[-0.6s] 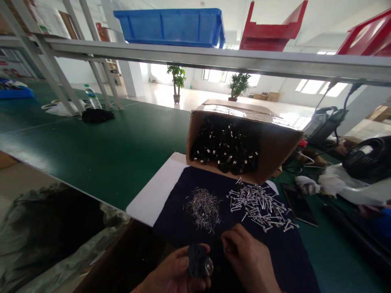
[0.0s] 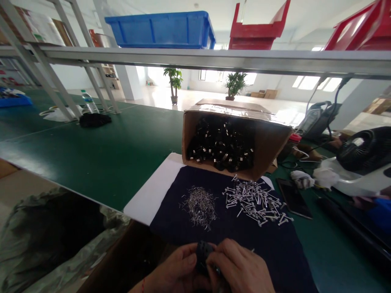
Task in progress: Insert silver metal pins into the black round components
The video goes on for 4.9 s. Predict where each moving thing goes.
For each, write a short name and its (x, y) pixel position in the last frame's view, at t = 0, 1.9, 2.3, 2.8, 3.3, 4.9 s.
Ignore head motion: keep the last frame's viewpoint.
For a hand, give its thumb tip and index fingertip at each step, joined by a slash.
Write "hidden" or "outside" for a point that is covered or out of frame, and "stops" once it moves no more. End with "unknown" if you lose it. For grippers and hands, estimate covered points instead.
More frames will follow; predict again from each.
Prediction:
black round component with silver cap: (204, 256) (213, 248) (208, 238) (213, 232) (219, 228) (228, 234)
small screwdriver: hidden (278, 272) hidden hidden hidden (243, 232)
left hand: (199, 259)/(215, 249) (220, 264)/(221, 249) (218, 249)/(215, 244) (222, 243)/(220, 236) (225, 245)/(224, 235) (232, 249)/(235, 241)
right hand: (212, 261)/(211, 267) (244, 265)/(228, 249) (248, 213)/(241, 212) (237, 241)/(227, 242) (231, 243)/(223, 245) (249, 216)/(242, 239)

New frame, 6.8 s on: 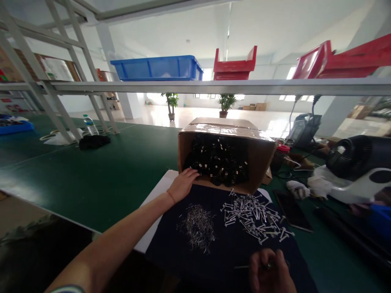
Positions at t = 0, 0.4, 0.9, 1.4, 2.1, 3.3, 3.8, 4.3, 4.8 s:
black round component with silver cap: hidden (198, 189) outside (189, 288) (186, 277) (205, 279) (208, 274) (211, 273) (200, 257)
small screwdriver: hidden (240, 263) (233, 246) (228, 231) (229, 232) (223, 252) (235, 264) (249, 271) (246, 260)
left hand: (194, 181)/(200, 178) (197, 186)/(197, 183) outside/(192, 288) unknown

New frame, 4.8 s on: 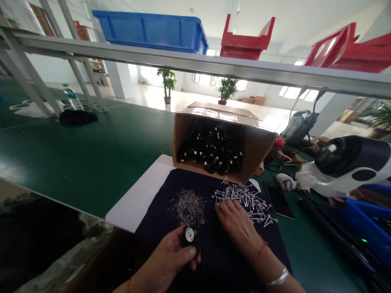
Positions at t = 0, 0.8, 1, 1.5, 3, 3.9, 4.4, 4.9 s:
black round component with silver cap: (190, 238) (203, 234) (204, 230) (213, 232) (222, 239) hidden hidden hidden
small screwdriver: (234, 242) (231, 229) (234, 226) (230, 246) (234, 240) (253, 249) (253, 249) (249, 249)
left hand: (198, 248)/(197, 240) (209, 245)/(210, 236) (214, 243)/(212, 237) (215, 249)/(217, 241) (215, 254)/(222, 247) unknown
right hand: (221, 211)/(217, 213) (223, 244)/(219, 247) (220, 241)/(215, 243) (248, 220)/(249, 248) (238, 212)/(243, 236) (272, 230)/(270, 254) (273, 229)/(272, 256) (269, 230)/(266, 255)

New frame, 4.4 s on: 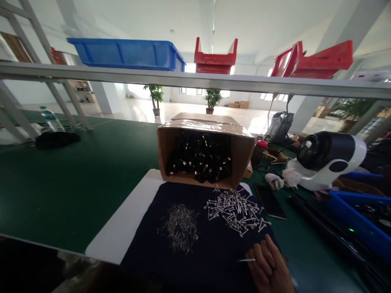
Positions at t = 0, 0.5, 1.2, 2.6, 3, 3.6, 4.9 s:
black round component with silver cap: hidden hidden (205, 197) hidden (180, 278) (191, 281) (191, 278)
small screwdriver: (249, 260) (246, 260) (234, 252) (208, 228) (201, 249) (213, 253) (209, 256)
right hand: (265, 235)/(269, 265) (262, 236)/(263, 265) (246, 241)/(236, 241) (201, 248)/(197, 256) (193, 273)/(190, 279) (203, 280)/outside (202, 281)/outside

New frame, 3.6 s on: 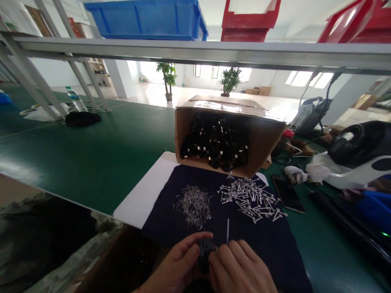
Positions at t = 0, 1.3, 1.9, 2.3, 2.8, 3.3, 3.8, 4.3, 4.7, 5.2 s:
black round component with silver cap: (206, 252) (205, 250) (217, 248) (212, 244) (207, 241) (207, 235) (209, 232) (215, 228) (218, 229) (220, 230)
small screwdriver: (228, 233) (224, 234) (243, 250) (260, 241) (252, 234) (245, 227) (242, 224) (235, 244) (230, 238) (230, 239)
left hand: (198, 246)/(209, 236) (203, 247)/(210, 230) (212, 256)/(216, 231) (224, 261)/(220, 253) (219, 256)/(215, 249) (213, 245)/(213, 234) (218, 244)/(216, 236) (219, 246)/(221, 234) (218, 247)/(221, 234) (219, 247)/(225, 241)
right hand: (219, 254)/(215, 270) (217, 255)/(210, 265) (227, 268)/(220, 269) (249, 258)/(235, 245) (263, 227)/(253, 225) (233, 240)/(230, 236) (226, 242)/(223, 241) (243, 225)/(245, 252) (240, 209)/(246, 238) (235, 211)/(247, 239)

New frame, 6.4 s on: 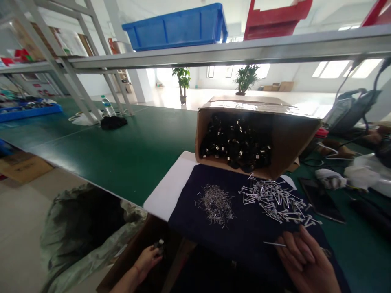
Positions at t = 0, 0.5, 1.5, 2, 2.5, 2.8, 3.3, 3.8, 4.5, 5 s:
black round component with silver cap: hidden hidden (233, 261) (225, 256) (218, 253) (214, 251) (222, 254) (223, 256) (228, 247) (242, 254)
small screwdriver: (277, 244) (273, 244) (244, 247) (238, 222) (235, 207) (246, 211) (240, 227) (241, 228) (253, 240) (273, 262)
left hand: (167, 245)/(158, 247) (174, 184)/(177, 179) (214, 275)/(230, 267) unknown
right hand: (298, 229)/(309, 260) (298, 228)/(301, 260) (246, 282)/(234, 260) unknown

